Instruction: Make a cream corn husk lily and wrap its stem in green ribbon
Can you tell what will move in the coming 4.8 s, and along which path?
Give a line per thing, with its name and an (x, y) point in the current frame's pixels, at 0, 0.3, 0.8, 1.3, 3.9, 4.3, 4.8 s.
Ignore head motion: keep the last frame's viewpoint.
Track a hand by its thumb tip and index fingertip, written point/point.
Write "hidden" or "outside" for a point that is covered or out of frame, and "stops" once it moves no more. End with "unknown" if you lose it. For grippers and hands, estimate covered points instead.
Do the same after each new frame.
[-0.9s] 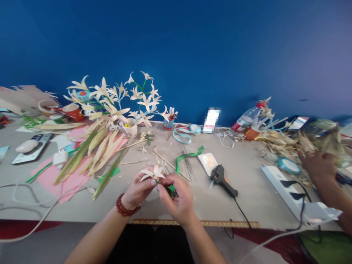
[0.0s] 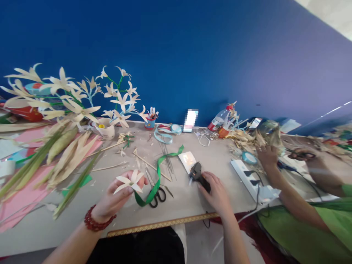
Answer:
green ribbon: (158, 175) (159, 174) (158, 174) (156, 174) (154, 166) stops
black hot glue gun: (199, 176) (199, 174) (201, 174) (237, 159) hidden (158, 200) (156, 202)
right hand: (201, 183)/(202, 174) (202, 181)/(201, 174) (212, 180)/(206, 176) (233, 164)/(227, 164) unknown

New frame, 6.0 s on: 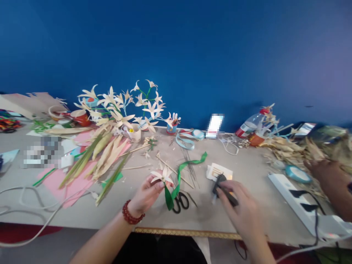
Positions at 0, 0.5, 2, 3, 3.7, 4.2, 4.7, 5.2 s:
cream corn husk lily: (163, 178) (160, 181) (155, 186) (153, 191) (153, 196) (155, 189) (156, 184) (156, 180)
green ribbon: (179, 175) (180, 168) stops
left hand: (163, 183)/(165, 185) (162, 185)/(162, 185) (159, 190)/(155, 189) (155, 195)/(153, 195) (156, 199)/(155, 197) (159, 192)/(156, 191) (159, 188)/(157, 188) (159, 184)/(159, 186)
right hand: (220, 192)/(220, 188) (168, 192)/(168, 192) (164, 190)/(165, 194) (162, 194)/(165, 196) (162, 196)/(165, 199) (164, 193)/(166, 195) (166, 191)/(164, 194) (165, 188)/(163, 193)

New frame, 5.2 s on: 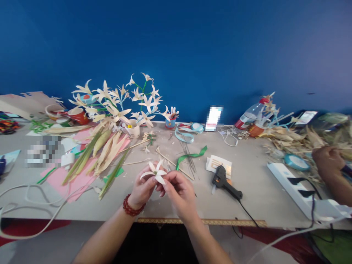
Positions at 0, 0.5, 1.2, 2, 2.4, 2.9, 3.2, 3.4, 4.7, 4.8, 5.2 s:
cream corn husk lily: (156, 173) (156, 171) (154, 173) (156, 171) (156, 171) (154, 170) (156, 167) (154, 167) (155, 169) (155, 168) (157, 165)

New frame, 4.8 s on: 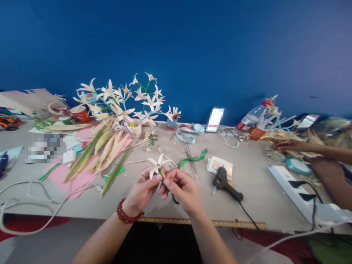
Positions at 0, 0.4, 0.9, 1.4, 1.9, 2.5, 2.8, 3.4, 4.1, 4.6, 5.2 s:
cream corn husk lily: (158, 167) (159, 165) (163, 172) (168, 175) (170, 176) (171, 175) (170, 175) (169, 175) (157, 158) (158, 160) (158, 169)
green ribbon: (181, 162) (180, 160) (181, 159) (178, 154) (178, 155) (178, 155) (177, 155) (178, 155) (178, 165) (183, 165) (184, 167)
left hand: (161, 176)/(163, 179) (161, 173)/(159, 173) (163, 176)/(164, 179) (164, 177)/(165, 178) (165, 180)/(166, 180) (165, 179)/(166, 180) (165, 179)/(166, 180) (165, 177)/(165, 179) (159, 169)/(155, 171) (161, 172)/(157, 173) (163, 179)/(162, 180)
right hand: (165, 180)/(167, 184) (167, 178)/(165, 181) (167, 180)/(166, 182) (169, 182)/(170, 173) (169, 180)/(170, 176) (168, 179)/(168, 176) (167, 178)/(168, 176) (167, 178)/(168, 174) (185, 172)/(179, 181) (165, 182)/(167, 185) (165, 183)/(166, 185)

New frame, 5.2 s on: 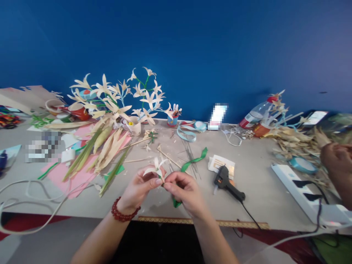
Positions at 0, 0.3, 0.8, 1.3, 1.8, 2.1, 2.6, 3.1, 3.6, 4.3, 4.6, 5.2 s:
cream corn husk lily: (157, 169) (159, 166) (157, 167) (159, 165) (159, 163) (158, 163) (160, 162) (157, 161) (148, 172) (141, 171) (143, 171) (145, 169)
green ribbon: (184, 168) (181, 166) (183, 169) (180, 165) (182, 168) (178, 162) (181, 167) (179, 166) (178, 164) (181, 177) (186, 180) (186, 179)
black hot glue gun: (225, 180) (225, 180) (225, 180) (225, 180) (225, 180) (225, 180) (225, 180) (225, 180) (225, 180) (225, 180) (228, 184) (234, 179)
left hand: (162, 180)/(161, 182) (162, 178)/(161, 173) (161, 178)/(159, 179) (163, 178)/(159, 178) (161, 176)/(161, 179) (160, 175)/(159, 175) (162, 175)/(161, 177) (160, 175)/(159, 178) (157, 181)/(157, 178) (155, 174)/(157, 176) (157, 176)/(158, 176) (158, 174)/(159, 175)
right hand: (165, 184)/(166, 186) (168, 181)/(167, 186) (166, 183)/(167, 186) (167, 182)/(166, 186) (165, 181)/(167, 185) (166, 179)/(166, 184) (165, 179)/(169, 183) (165, 180)/(167, 184) (165, 183)/(163, 186) (177, 214)/(177, 196) (232, 194)/(238, 182) (237, 185)/(234, 178)

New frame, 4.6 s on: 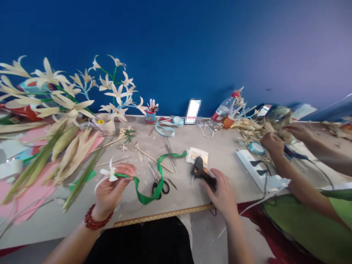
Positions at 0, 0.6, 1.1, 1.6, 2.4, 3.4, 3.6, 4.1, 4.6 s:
green ribbon: (161, 176) (160, 175) (159, 175) (158, 171) (158, 170) (156, 171) stops
black hot glue gun: (201, 172) (207, 167) (236, 164) (164, 195) (160, 193) (158, 193) (159, 194) (157, 195) (154, 197)
right hand: (205, 181)/(209, 169) (209, 172)/(207, 166) (229, 173)/(225, 168) (162, 205)/(159, 204) (160, 203)/(156, 204) (159, 203)/(157, 203) (160, 203)/(157, 203) (158, 204)/(157, 201) (158, 205)/(154, 197)

